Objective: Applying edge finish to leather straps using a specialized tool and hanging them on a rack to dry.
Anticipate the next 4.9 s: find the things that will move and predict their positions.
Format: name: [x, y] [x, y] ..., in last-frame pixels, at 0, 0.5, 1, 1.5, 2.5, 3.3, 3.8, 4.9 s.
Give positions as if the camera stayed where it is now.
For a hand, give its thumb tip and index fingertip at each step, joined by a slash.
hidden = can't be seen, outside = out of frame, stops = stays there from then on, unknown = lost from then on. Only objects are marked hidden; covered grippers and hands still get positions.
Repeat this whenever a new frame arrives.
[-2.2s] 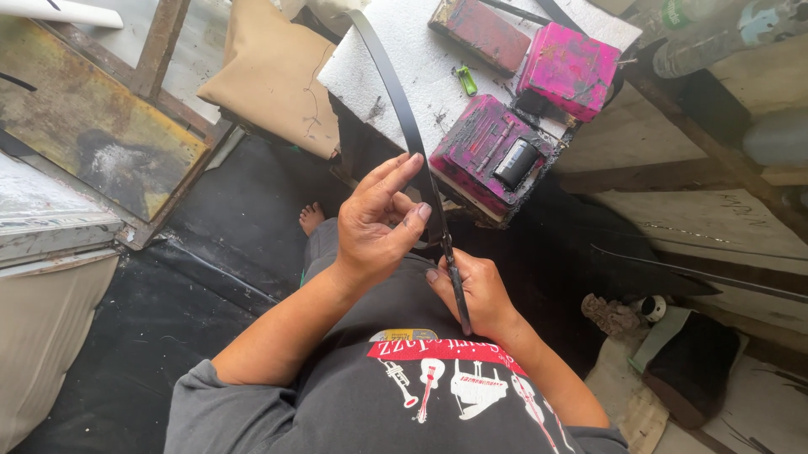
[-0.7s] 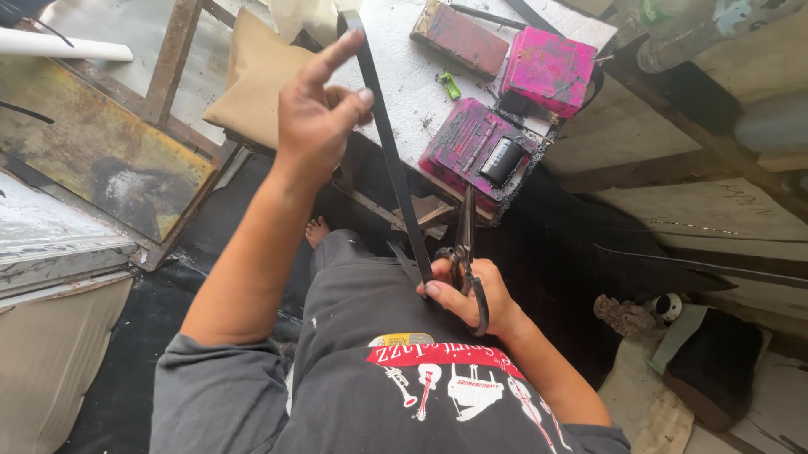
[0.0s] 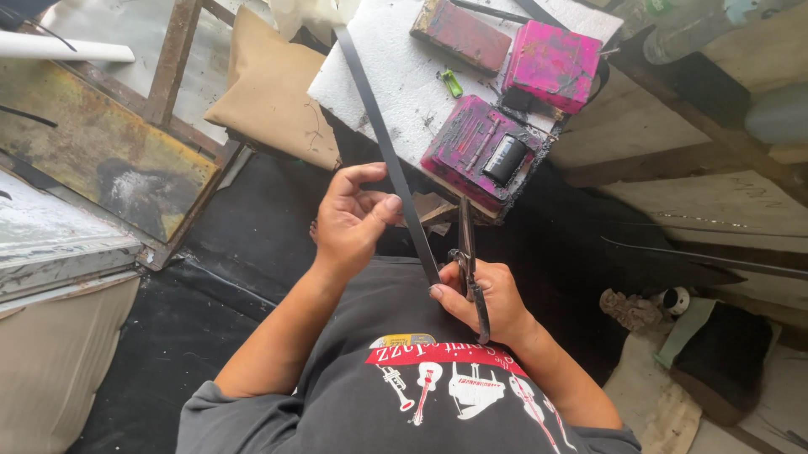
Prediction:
black metal scissors: [468, 265] [469, 235] [445, 259] [446, 260] [442, 259] stops
left hand: [393, 198]/[381, 173] [400, 220]/[386, 167] [412, 215]/[396, 169] [414, 214]/[400, 170] [401, 209]/[399, 186] [405, 228]/[391, 189] [408, 236]/[394, 198] [407, 224]/[394, 192]
right hand: [439, 291]/[441, 284] [441, 255]/[439, 251] [419, 275]/[431, 275] [422, 275]/[435, 288] stops

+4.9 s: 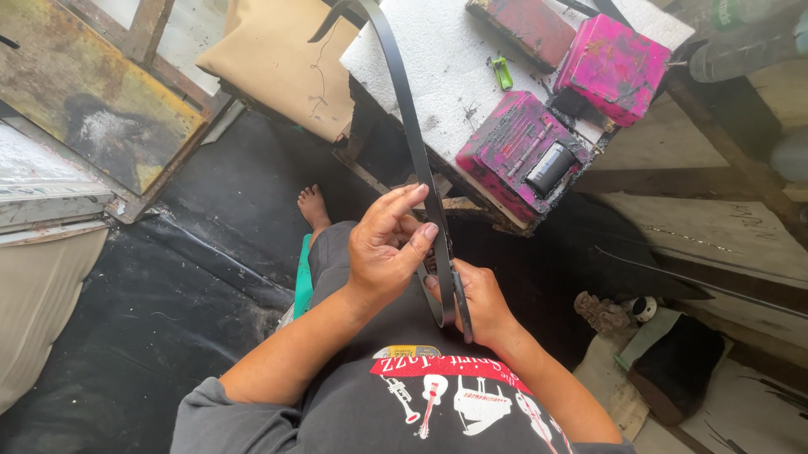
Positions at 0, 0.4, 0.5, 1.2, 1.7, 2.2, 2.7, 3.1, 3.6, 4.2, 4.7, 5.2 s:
black leather strap: [420, 161] [425, 160] [426, 160] [420, 155] [419, 160] [423, 162] [424, 136] [425, 136] [419, 156] [425, 158] stops
black metal scissors: [452, 265] [456, 259] [456, 260] [455, 259] [452, 259] [450, 254] [477, 269] [481, 260] [486, 251] [456, 273] stops
left hand: [428, 227]/[419, 189] [432, 232]/[424, 195] [433, 234]/[425, 196] [427, 223]/[419, 184] [428, 235]/[420, 195] [431, 241]/[424, 199] [409, 70]/[398, 8] [414, 154]/[407, 157] [426, 223]/[413, 182] [433, 220]/[423, 172] [435, 222]/[428, 175] [428, 212]/[424, 175]
right hand: [427, 278]/[441, 298] [425, 268]/[437, 286] [426, 267]/[438, 286] [431, 274]/[441, 289] [422, 273]/[429, 287] [419, 259]/[429, 274] [449, 296]/[440, 294] [451, 282]/[452, 288] [456, 266]/[451, 258] [427, 289]/[433, 287] [427, 281]/[437, 293] [432, 284]/[448, 304]

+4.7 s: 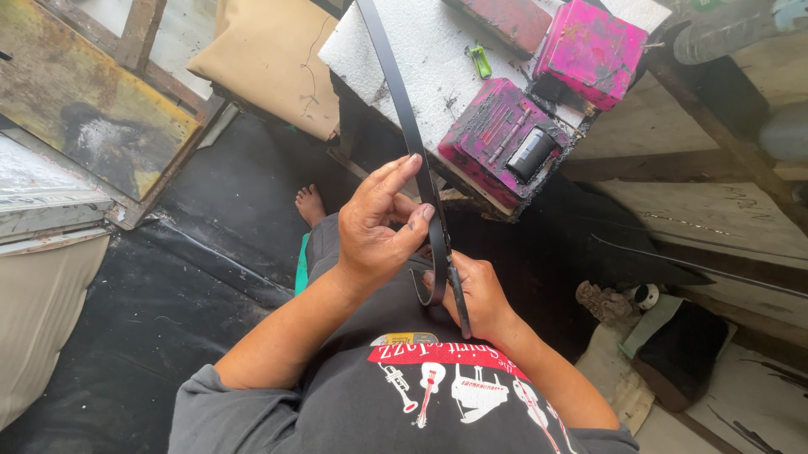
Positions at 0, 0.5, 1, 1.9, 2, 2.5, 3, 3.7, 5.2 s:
black metal scissors: [449, 260] [451, 259] [450, 257] [445, 257] [444, 254] [444, 254] [441, 247] [440, 242] [465, 224]
left hand: [423, 209]/[413, 163] [415, 199]/[410, 164] [425, 213]/[415, 172] [412, 204]/[400, 163] [413, 209]/[402, 168] [413, 215]/[400, 173] [416, 223]/[404, 183] [416, 225]/[405, 184] [406, 222]/[394, 168]
right hand: [418, 268]/[429, 280] [424, 272]/[440, 292] [418, 263]/[429, 274] [420, 271]/[431, 284] [417, 269]/[429, 280] [414, 261]/[431, 282] [409, 249]/[420, 267] [407, 248]/[421, 266] [439, 243]/[439, 247]

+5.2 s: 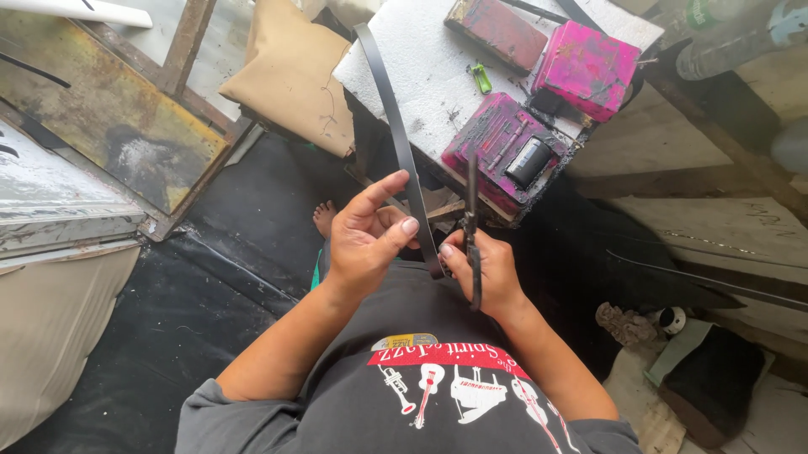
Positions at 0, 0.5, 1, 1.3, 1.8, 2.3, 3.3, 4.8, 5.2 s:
black metal scissors: [470, 230] [450, 256] [453, 259] [453, 259] [448, 257] [449, 255] [451, 250] [473, 230] [452, 261]
left hand: [411, 224]/[400, 175] [420, 209]/[409, 166] [424, 216]/[413, 175] [418, 208]/[413, 177] [419, 210]/[409, 175] [419, 214]/[408, 179] [429, 228]/[420, 189] [411, 218]/[397, 171] [423, 211]/[404, 162]
right hand: [444, 247]/[444, 252] [424, 274]/[430, 271] [427, 268]/[436, 282] [428, 269]/[439, 287] [422, 268]/[433, 279] [424, 265]/[436, 282] [421, 253]/[434, 272] [447, 251]/[445, 251] [426, 277]/[432, 277]

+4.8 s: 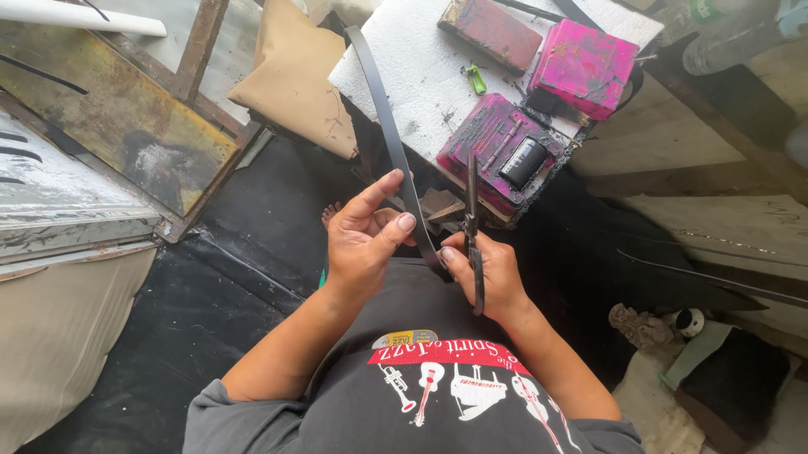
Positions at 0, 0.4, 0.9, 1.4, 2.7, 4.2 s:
black leather strap: [399, 161] [407, 164] [414, 169] [412, 169] [410, 180] [409, 185]
black metal scissors: [471, 231] [451, 261] [454, 260] [454, 258] [443, 255] [438, 246]
left hand: [407, 219]/[392, 173] [419, 212]/[399, 164] [421, 213]/[405, 167] [414, 200]/[405, 167] [411, 208]/[397, 172] [411, 208]/[397, 171]
right hand: [444, 251]/[443, 251] [425, 278]/[431, 277] [431, 273]/[446, 289] [431, 274]/[448, 291] [421, 269]/[434, 281] [414, 251]/[432, 271]

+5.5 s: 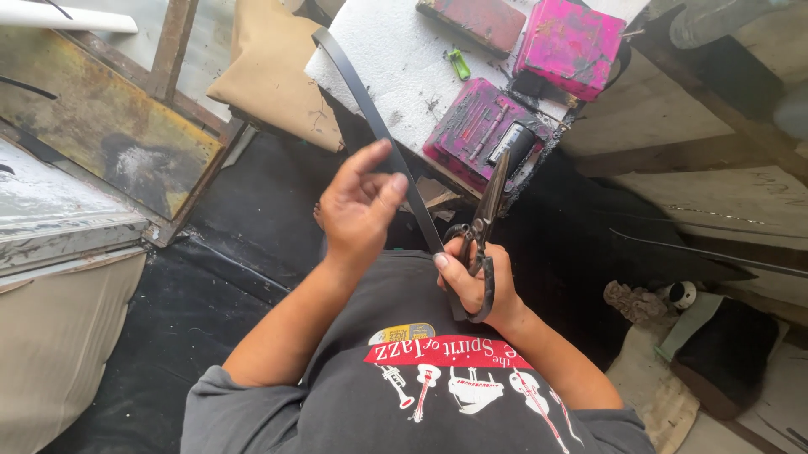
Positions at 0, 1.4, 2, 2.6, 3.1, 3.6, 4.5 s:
black metal scissors: [481, 233] [445, 251] [444, 252] [445, 250] [440, 250] [438, 247] [482, 228]
left hand: [397, 183]/[379, 146] [402, 192]/[384, 149] [406, 201]/[390, 158] [406, 207]/[391, 165] [398, 196]/[379, 154] [402, 205]/[384, 163] [391, 177]/[374, 141]
right hand: [438, 254]/[438, 274] [421, 261]/[445, 283] [417, 263]/[433, 276] [417, 258]/[440, 281] [414, 261]/[429, 272] [413, 257]/[434, 279] [435, 256]/[435, 265]

